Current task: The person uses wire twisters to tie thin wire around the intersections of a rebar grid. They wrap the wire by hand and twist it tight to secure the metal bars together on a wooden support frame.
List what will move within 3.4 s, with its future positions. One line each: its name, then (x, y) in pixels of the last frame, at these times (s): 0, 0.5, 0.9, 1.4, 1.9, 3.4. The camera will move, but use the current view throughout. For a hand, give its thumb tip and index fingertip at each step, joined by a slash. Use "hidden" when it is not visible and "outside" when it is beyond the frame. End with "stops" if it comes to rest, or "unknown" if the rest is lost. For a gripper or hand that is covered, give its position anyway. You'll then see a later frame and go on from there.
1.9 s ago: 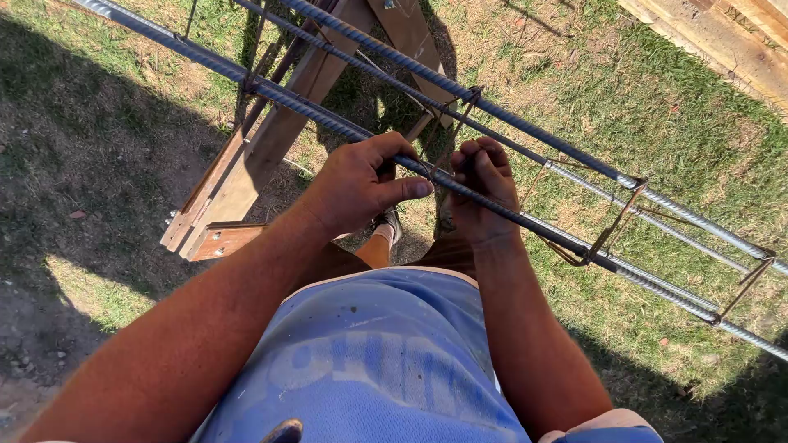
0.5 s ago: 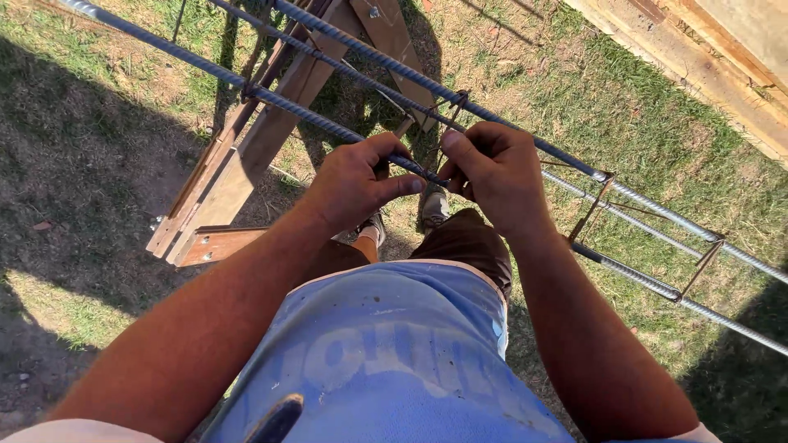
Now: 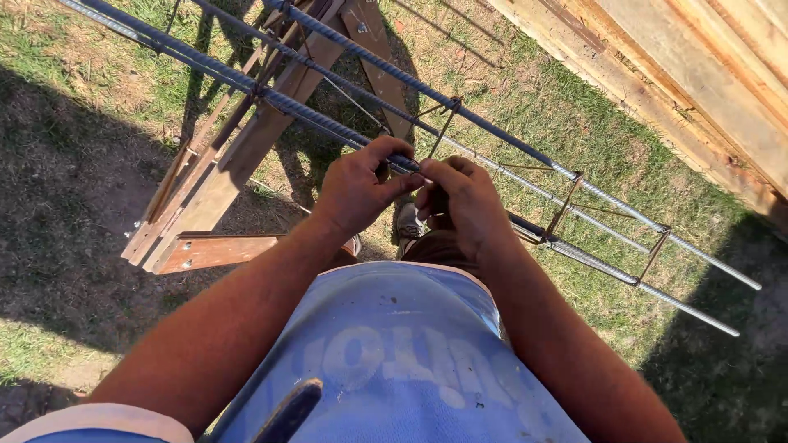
coil of thin tie wire: (412, 170) (393, 180) (265, 222) (326, 181) (330, 232) (484, 271)
left hand: (423, 178)/(411, 155) (380, 182)/(382, 158) (374, 166)/(374, 164) (412, 152)/(398, 141) (387, 152)/(394, 145) (395, 168)/(399, 182)
right hand: (421, 162)/(427, 177) (413, 180)/(406, 200) (402, 184)/(392, 194) (397, 192)/(400, 206) (390, 185)/(374, 188) (445, 182)/(424, 198)

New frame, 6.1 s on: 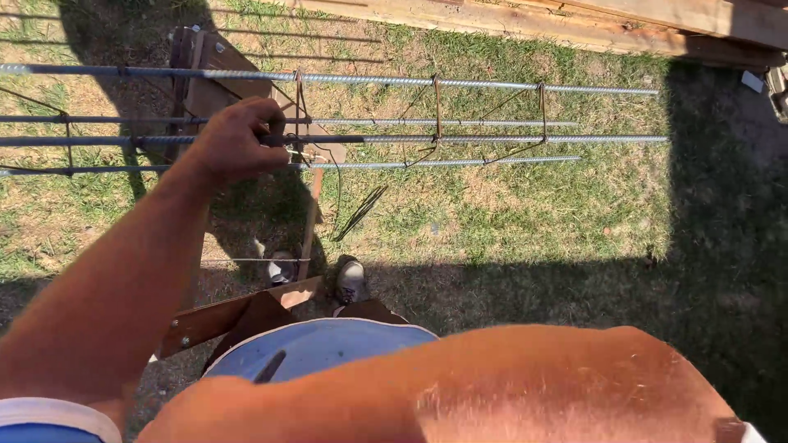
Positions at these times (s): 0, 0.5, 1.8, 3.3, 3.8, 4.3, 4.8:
long-handled steel pincers: (268, 368) (99, 390) (384, 231) (336, 177) (335, 178) (350, 213) (346, 239)
coil of thin tie wire: (359, 213) (356, 218) (356, 218) (347, 221) (343, 218) (321, 210) (300, 214)
left hand: (293, 155)/(279, 134) (147, 249)/(194, 231) (336, 271)/(335, 263) (286, 162)/(290, 142) (293, 164)/(289, 139) (275, 159)/(281, 125) (240, 139)/(244, 110)
right hand: outside (236, 402)/(176, 397) (351, 302)/(342, 303) (321, 183)/(323, 205) (319, 179)/(326, 195) (333, 220)/(343, 240) (327, 254)/(330, 246)

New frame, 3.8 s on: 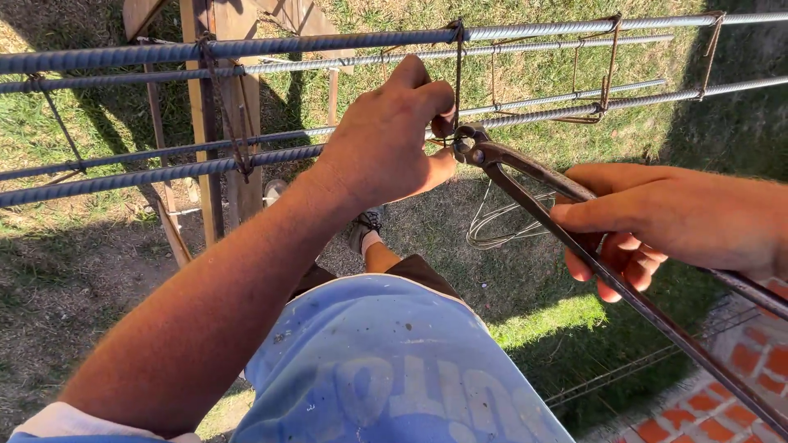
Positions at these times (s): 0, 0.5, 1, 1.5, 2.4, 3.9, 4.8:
long-handled steel pincers: (579, 215) (560, 237) (510, 241) (474, 234) (547, 251) (494, 251) (464, 241)
coil of thin tie wire: (507, 219) (495, 218) (467, 223) stops
left hand: (456, 161)/(443, 122) (443, 161)/(451, 112) (404, 140)/(429, 107) (476, 95)/(430, 128) (478, 86)/(427, 125) (478, 85)/(425, 125) (471, 84)/(418, 130)
right hand: (547, 211)/(562, 234) (535, 244)/(553, 270) (493, 261)/(483, 245) (456, 250)/(455, 223) (516, 243)/(524, 258) (485, 275)/(450, 240) (479, 259)/(475, 276)

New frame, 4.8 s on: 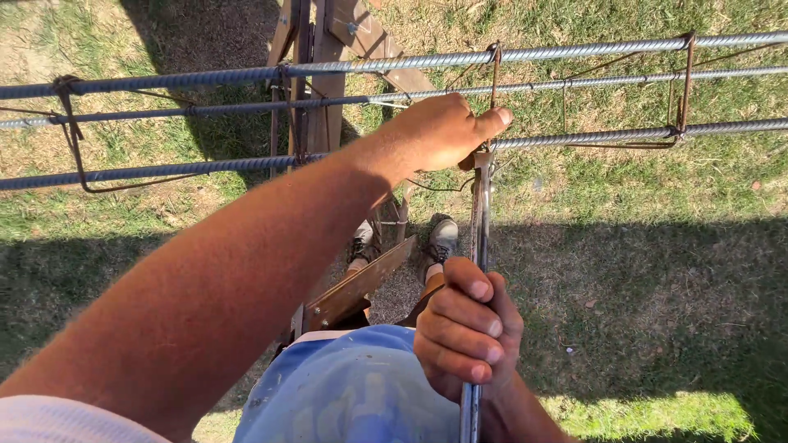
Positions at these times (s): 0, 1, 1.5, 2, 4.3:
long-handled steel pincers: (478, 258) (484, 311) (493, 317) (507, 323) (525, 295)
left hand: (512, 114)/(457, 156) outside/(549, 432) outside outside outside
right hand: (492, 278)/(486, 295) (513, 251)/(528, 271) (473, 123)/(535, 165) (477, 153)/(535, 194) (485, 148)/(528, 192)

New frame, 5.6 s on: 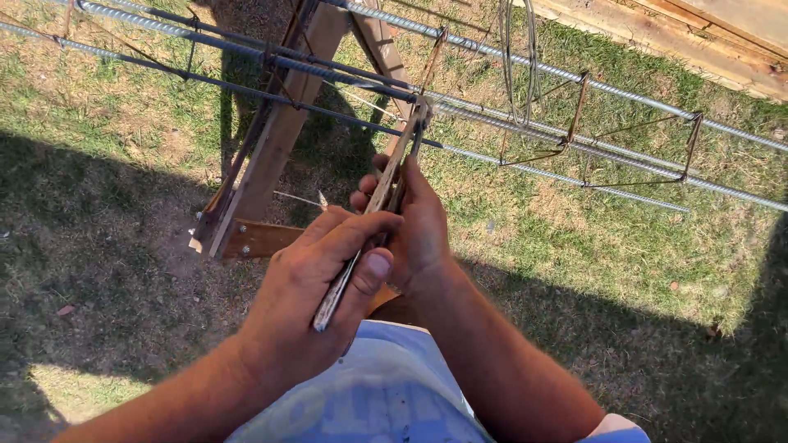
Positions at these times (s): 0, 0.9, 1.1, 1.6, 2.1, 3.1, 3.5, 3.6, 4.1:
long-handled steel pincers: (379, 209) (373, 193) (369, 193) (378, 193) (378, 210) (374, 229) (370, 232) (371, 229) (376, 214)
left hand: (379, 254)/(398, 222) (327, 165)/(354, 199) (336, 173)/(361, 202) (360, 193)/(378, 218) (366, 241)/(379, 274) (404, 320)/(379, 319) (385, 310)/(376, 306) (384, 302)/(376, 297) (384, 258)/(377, 252)
right hand: (411, 155)/(379, 169) (405, 144)/(375, 158) (400, 124)/(354, 154) (405, 130)/(377, 129) (397, 142)/(380, 168) (490, 134)/(491, 129) (490, 134)/(488, 148) (487, 130)/(498, 148) (486, 123)/(488, 144)

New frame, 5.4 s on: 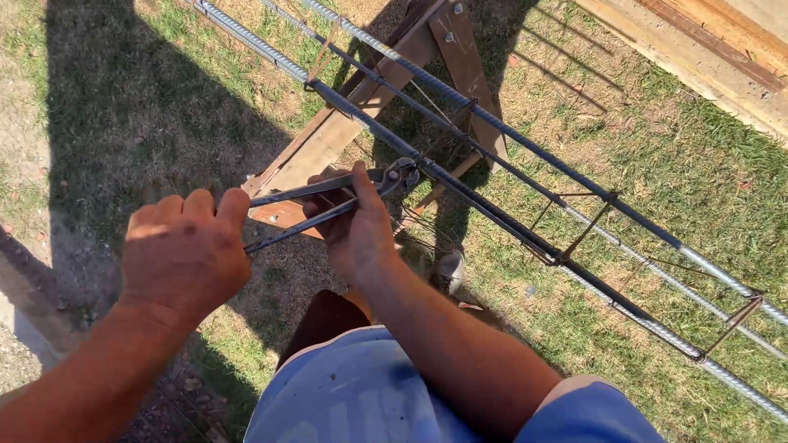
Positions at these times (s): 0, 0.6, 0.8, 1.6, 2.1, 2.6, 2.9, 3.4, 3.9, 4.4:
long-handled steel pincers: (323, 203) (310, 243) (312, 250) (305, 244) (319, 255) (321, 217) (313, 213) (319, 203) (326, 189) (331, 200)
left hand: (225, 231)/(228, 223) (259, 288)/(312, 299) (273, 318)/(312, 310) (285, 287)/(287, 275) (296, 331)/(314, 323) (250, 284)/(249, 277) (241, 261)/(252, 239) (265, 217)/(262, 201) (282, 199)/(262, 168) (279, 215)/(274, 200)
right hand: (363, 165)/(338, 181) (371, 171)/(357, 201) (374, 177)/(361, 208) (364, 165)/(354, 191) (373, 176)/(358, 198) (364, 166)/(349, 188) (377, 224)/(373, 254) (416, 142)/(435, 187) (426, 124)/(432, 168) (391, 172)/(430, 161)

